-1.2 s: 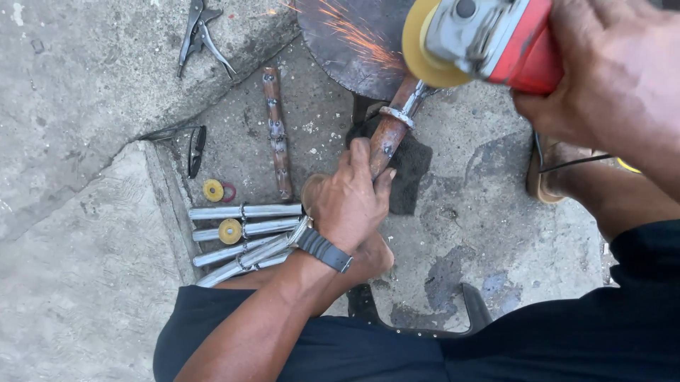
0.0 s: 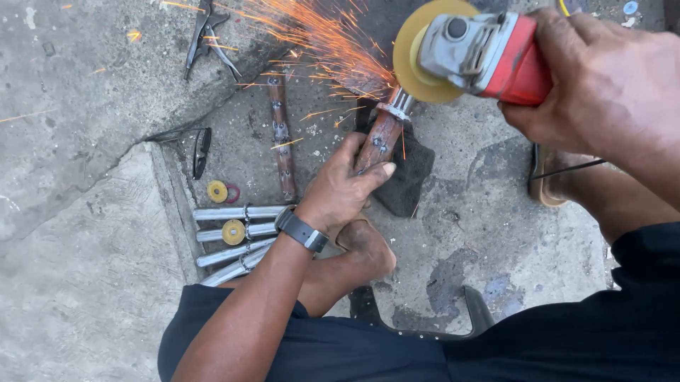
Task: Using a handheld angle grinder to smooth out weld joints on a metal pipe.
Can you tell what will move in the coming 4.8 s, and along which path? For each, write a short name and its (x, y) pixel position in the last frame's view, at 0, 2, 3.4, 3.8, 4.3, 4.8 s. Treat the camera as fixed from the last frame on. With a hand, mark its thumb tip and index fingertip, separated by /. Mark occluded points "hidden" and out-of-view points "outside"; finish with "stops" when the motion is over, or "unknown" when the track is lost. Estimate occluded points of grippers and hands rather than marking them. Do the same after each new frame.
red angle grinder with yellow disc: (512, 59) (588, 91) (487, 83) (488, 80) (491, 68) (511, 55)
rusty metal pipe with welded collar: (391, 117) (376, 116) (377, 122) (378, 119) (383, 123) (385, 120)
left hand: (390, 167)/(376, 152) (368, 149)/(344, 137) (376, 155)/(350, 149) (378, 157)/(352, 149) (382, 160)/(356, 154) (385, 162)/(357, 149)
right hand: (513, 95)/(541, 22) (539, 155)/(590, 51) (490, 115)/(505, 34) (492, 112)/(512, 28) (501, 97)/(518, 25) (518, 80)/(537, 15)

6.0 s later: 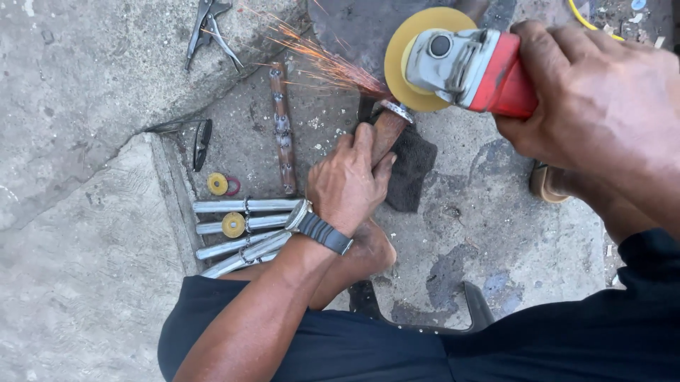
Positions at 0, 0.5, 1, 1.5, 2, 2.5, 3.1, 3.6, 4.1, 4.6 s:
red angle grinder with yellow disc: (497, 74) (521, 49) (484, 72) (478, 62) (507, 63) (517, 47) (513, 49) (603, 69) (514, 213) (476, 185)
rusty metal pipe with welded collar: (392, 117) (396, 116) (395, 118) (396, 114) (396, 110) (395, 109) (389, 106) (373, 101) stops
left hand: (392, 157)/(368, 144) (392, 159)/(368, 139) (373, 169)/(367, 127) (381, 152)/(368, 124) (394, 158)/(367, 141) (396, 158)/(366, 139) (392, 151)/(370, 137) (365, 141)/(348, 124) (351, 130)/(346, 101) (354, 127)/(346, 97)
right hand: (503, 98)/(525, 30) (528, 73)/(553, 2) (495, 116)/(519, 18) (504, 104)/(522, 18) (509, 102)/(541, 20) (517, 80)/(552, 0) (506, 85)/outside (557, 82)/(610, 20) (508, 224)/(488, 218) (469, 187)/(466, 177)

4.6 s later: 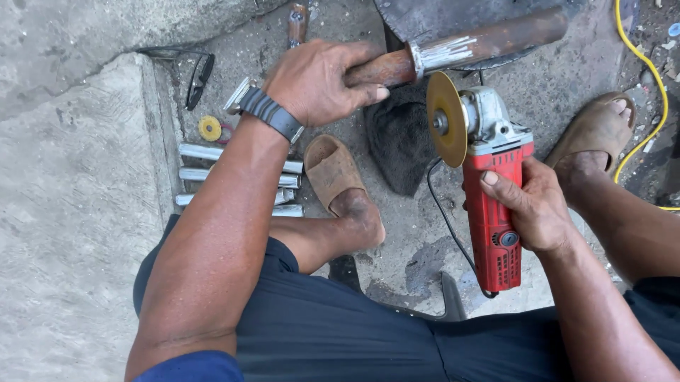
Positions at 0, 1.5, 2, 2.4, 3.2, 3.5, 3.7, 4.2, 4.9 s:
red angle grinder with yellow disc: (493, 178) (492, 180) (493, 173) (497, 171) (505, 157) (502, 162) (504, 155) (506, 180) (505, 171)
right hand: (487, 179)/(483, 169) (485, 177)/(485, 169) (486, 170)/(485, 166) (489, 169)/(488, 168) (498, 159)/(495, 151) (494, 165)/(494, 163) (497, 156)/(496, 149) (499, 178)/(497, 174) (496, 169)/(497, 165)

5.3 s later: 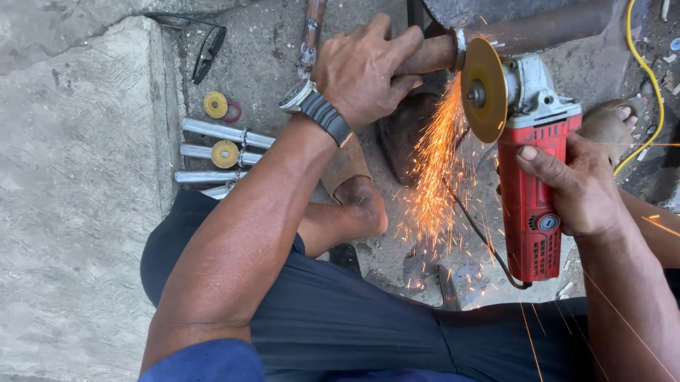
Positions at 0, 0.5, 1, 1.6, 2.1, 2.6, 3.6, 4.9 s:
red angle grinder with yellow disc: (533, 155) (536, 151) (537, 149) (534, 150) outside (640, 32) (594, 21) (562, 36)
rusty metal pipe with welded collar: (453, 51) (452, 50) (454, 49) (452, 48) (445, 56) (449, 61) (443, 62) (442, 67)
left hand: (421, 84)/(409, 43) (414, 81)/(411, 46) (407, 78)/(418, 38) (419, 82)/(410, 46) (429, 85)/(403, 84) (436, 92)/(413, 91) (426, 88)/(411, 98) (431, 88)/(415, 101)
right hand: (526, 152)/(521, 145) (530, 149)/(523, 140) (531, 144)/(525, 144) (526, 151)/(524, 147) (641, 80)/(655, 49) (597, 83)/outside (573, 59)/outside (564, 61)/outside

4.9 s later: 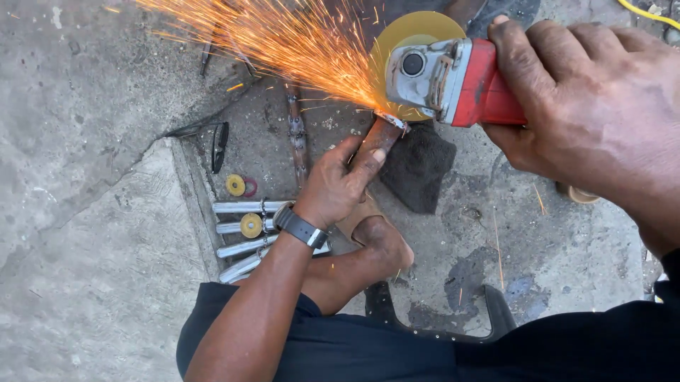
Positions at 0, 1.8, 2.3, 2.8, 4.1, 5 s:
red angle grinder with yellow disc: (476, 83) (503, 63) (512, 62) (509, 77) hidden (521, 96)
left hand: (380, 152)/(377, 161) (378, 148)/(387, 151) (391, 161)/(364, 150) (395, 163)/(370, 148) (398, 168)/(368, 150) (394, 164)/(373, 157)
right hand: (490, 101)/(503, 20) (499, 94)/(524, 4) (515, 95)/outside (508, 110)/(535, 15) unknown

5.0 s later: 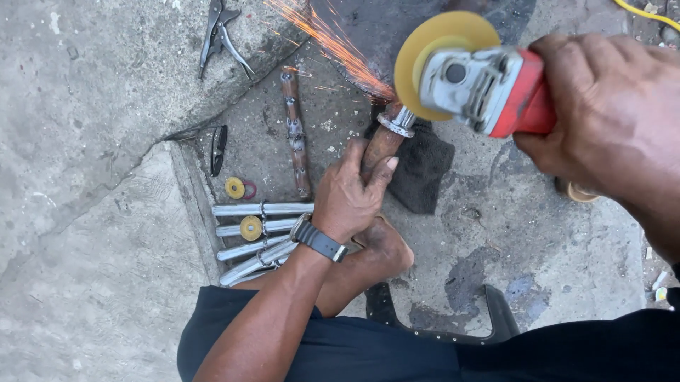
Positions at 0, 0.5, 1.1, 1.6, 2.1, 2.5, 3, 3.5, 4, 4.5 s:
red angle grinder with yellow disc: (518, 91) (501, 97) (499, 104) (498, 99) (622, 28) (543, 52) (494, 98) (490, 94) (504, 79) (490, 93)
left hand: (392, 161)/(372, 155) (395, 161)/(371, 154) (394, 159)/(373, 158) (392, 155)/(379, 159) (387, 165)/(369, 149) (389, 166)/(365, 149) (386, 166)/(362, 154) (386, 162)/(366, 157) (380, 156)/(367, 156) (387, 162)/(360, 153)
right hand: (518, 115)/(541, 45) (510, 138)/(523, 49) (508, 136)/(523, 54) (507, 137)/(526, 44) (557, 80)/outside (521, 98)/outside (489, 137)/(507, 28) (490, 137)/(502, 27) (492, 130)/(512, 17) (493, 130)/(511, 20)

